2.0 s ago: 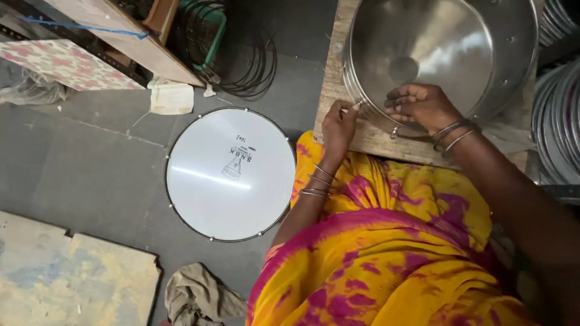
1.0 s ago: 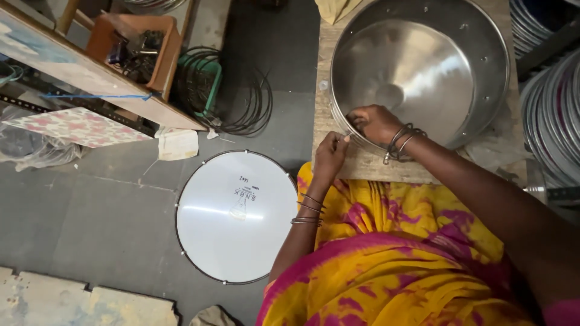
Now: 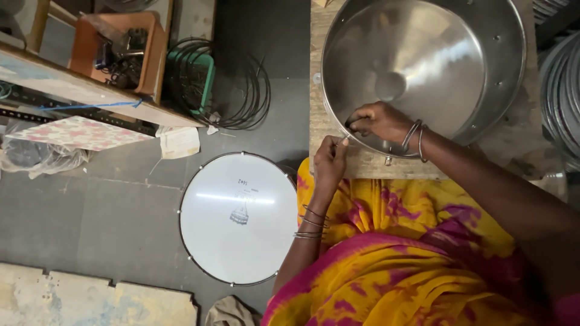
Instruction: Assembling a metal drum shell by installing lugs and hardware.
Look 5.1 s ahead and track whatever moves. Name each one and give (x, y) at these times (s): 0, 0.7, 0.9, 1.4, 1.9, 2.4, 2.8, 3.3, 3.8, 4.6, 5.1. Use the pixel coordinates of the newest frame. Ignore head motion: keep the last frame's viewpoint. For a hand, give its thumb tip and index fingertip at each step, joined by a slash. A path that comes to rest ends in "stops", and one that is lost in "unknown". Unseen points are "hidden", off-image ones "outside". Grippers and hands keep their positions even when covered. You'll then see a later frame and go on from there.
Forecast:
black wing nut: (351, 123) (350, 124) (352, 128) (352, 133) (353, 134) (352, 135) (351, 134) (351, 136) (352, 134) (350, 137) (346, 139)
right hand: (355, 127)/(352, 124) (354, 129)/(354, 127) (354, 131)/(355, 128) (347, 127)/(359, 136) (350, 129)/(349, 133) (351, 132)/(352, 136) (348, 130)/(353, 135) (353, 121)/(349, 123) (370, 135)/(354, 133) (374, 135)/(357, 138) (349, 144)/(345, 142)

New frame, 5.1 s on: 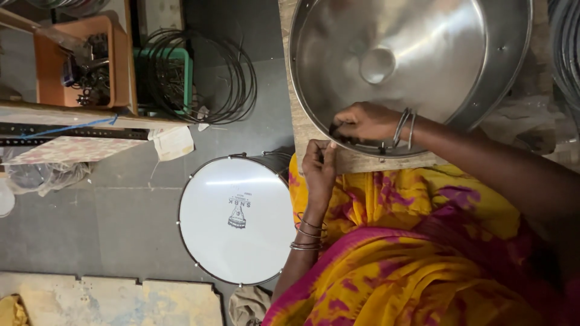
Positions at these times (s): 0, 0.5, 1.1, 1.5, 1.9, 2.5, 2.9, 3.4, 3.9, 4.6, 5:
steel drum shell: (410, 54) (410, 54) (410, 54) (410, 54) (410, 54) (410, 54) (410, 54) (394, 64) (396, 65) (383, 64) (375, 56)
silver eye-bolt lug: (332, 142) (332, 144) (331, 147) (324, 155) (324, 155) (324, 155) (324, 155) hidden hidden hidden hidden
silver eye-bolt lug: hidden hidden hidden hidden (320, 174) (336, 175) (344, 180) (352, 180) (360, 181) (374, 179) (373, 178)
black wing nut: hidden hidden hidden hidden hidden (345, 165) (354, 174) (364, 172) (368, 168) (378, 162) (382, 171)
left hand: (334, 145)/(332, 149) (335, 146)/(334, 149) (336, 148)/(334, 153) (327, 148)/(329, 148) (280, 153)/(320, 138) (345, 182)/(332, 166) (340, 189)/(337, 181) (353, 197)/(342, 191) (362, 190)/(352, 183) (373, 187)/(367, 180) (373, 185)/(372, 180)
right hand: (340, 136)/(336, 132) (337, 135)/(348, 135) (340, 138)/(348, 146) (339, 133)/(350, 141) (330, 153)/(327, 143) (349, 165)/(349, 154) (364, 176)/(352, 159) (367, 158)/(356, 165) (382, 173)/(367, 164) (388, 160)/(372, 156) (385, 167)/(369, 161)

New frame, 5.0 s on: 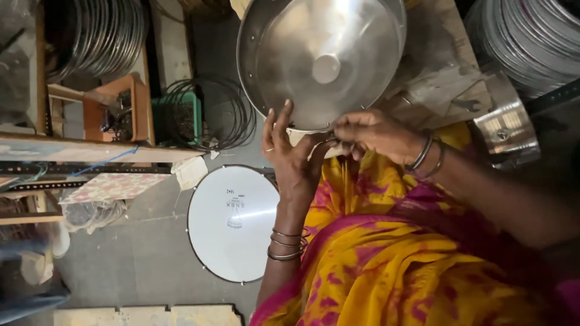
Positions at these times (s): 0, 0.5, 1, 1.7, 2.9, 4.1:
steel drum shell: (322, 50) (316, 53) (310, 54) (310, 54) (312, 56) (312, 60)
silver eye-bolt lug: (332, 141) (337, 141) (337, 138) (343, 141) (350, 149) (348, 149)
black wing nut: (343, 138) (347, 128) (348, 130) (350, 130) (359, 141) (357, 145)
left hand: (329, 144)/(323, 137) (337, 143)/(329, 138) (336, 142)/(328, 138) (338, 141)/(335, 139) (346, 150)/(343, 145) (347, 154)/(341, 147)
right hand: (342, 132)/(332, 132) (356, 120)/(346, 124) (355, 128)/(346, 131) (362, 126)/(349, 127) (367, 139)/(355, 140) (367, 144)/(356, 141)

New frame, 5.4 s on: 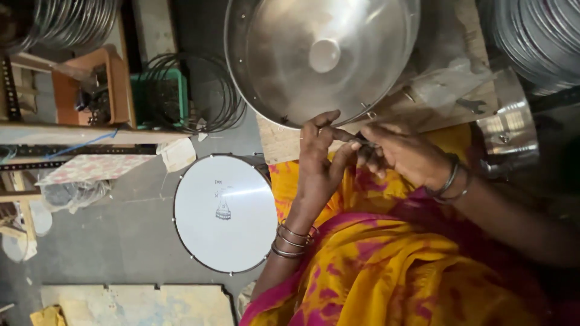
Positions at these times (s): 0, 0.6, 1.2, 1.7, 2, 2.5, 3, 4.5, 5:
steel drum shell: (322, 43) (322, 43) (278, 34) (274, 47) (273, 77) (273, 90) (267, 82) (275, 104) (275, 102)
silver eye-bolt lug: (355, 140) (256, 126) (249, 126) (244, 126) (239, 154) (225, 161) (222, 154) (230, 174) (228, 173)
black wing nut: (365, 140) (447, 81) hidden hidden hidden hidden hidden hidden hidden
left hand: (352, 143)/(346, 135) (243, 133)/(247, 130) (271, 122)/(266, 121) (236, 130)/(237, 131) (230, 158)/(224, 158) (217, 161)/(214, 165) (219, 159)/(213, 150) (216, 175)/(216, 175) (213, 174)/(214, 175)
right hand: (372, 127)/(358, 142) (453, 55)/(448, 67) (330, 80)/(350, 36) (372, 92)/(372, 74) (418, 50)/(417, 47) outside outside unknown

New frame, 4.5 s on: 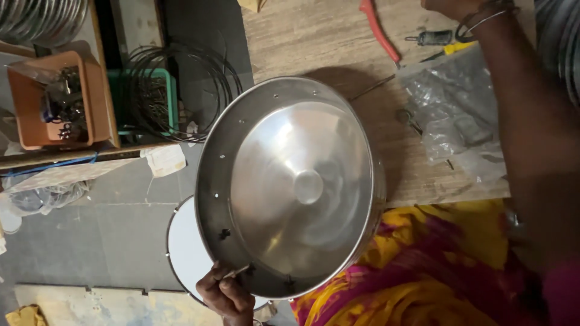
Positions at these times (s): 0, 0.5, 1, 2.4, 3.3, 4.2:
steel drum shell: (288, 188) (289, 191) (297, 181) (291, 313) stops
silver eye-bolt lug: (237, 272) (237, 278) (252, 274) (300, 311) (210, 273) (262, 180)
black wing nut: hidden hidden hidden (353, 325) (304, 248) (346, 182)
small metal washer: hidden (374, 16) (388, 9) outside hidden hidden
left hand: (222, 280)/(220, 271) (221, 289)/(220, 278) (237, 279)/(236, 273) (293, 319)/(292, 306) (211, 288)/(214, 269) (253, 188)/(255, 179)

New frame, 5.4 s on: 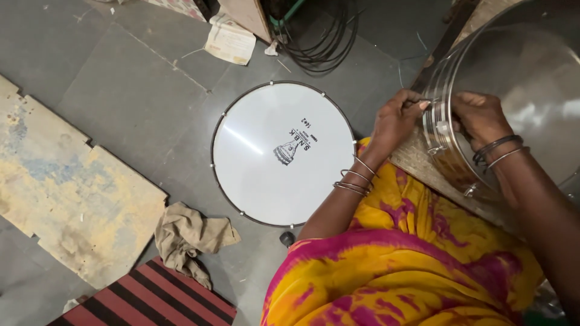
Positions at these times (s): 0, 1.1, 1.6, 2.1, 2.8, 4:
silver eye-bolt lug: (426, 101) (420, 102) (413, 102) (408, 106) (407, 108) (403, 111)
black wing nut: (456, 107) (446, 102) (437, 100) (428, 103) (427, 102) (416, 125)
left hand: (426, 104)/(422, 100) (420, 104)/(413, 103) (414, 106)/(407, 108) (409, 109)/(402, 111) (408, 111)/(403, 113) (403, 114)/(397, 117)
right hand: (448, 98)/(443, 105) (437, 103)/(434, 102) (432, 107)/(433, 105) (429, 105)/(421, 105) (433, 105)/(423, 105) (423, 126)/(414, 117)

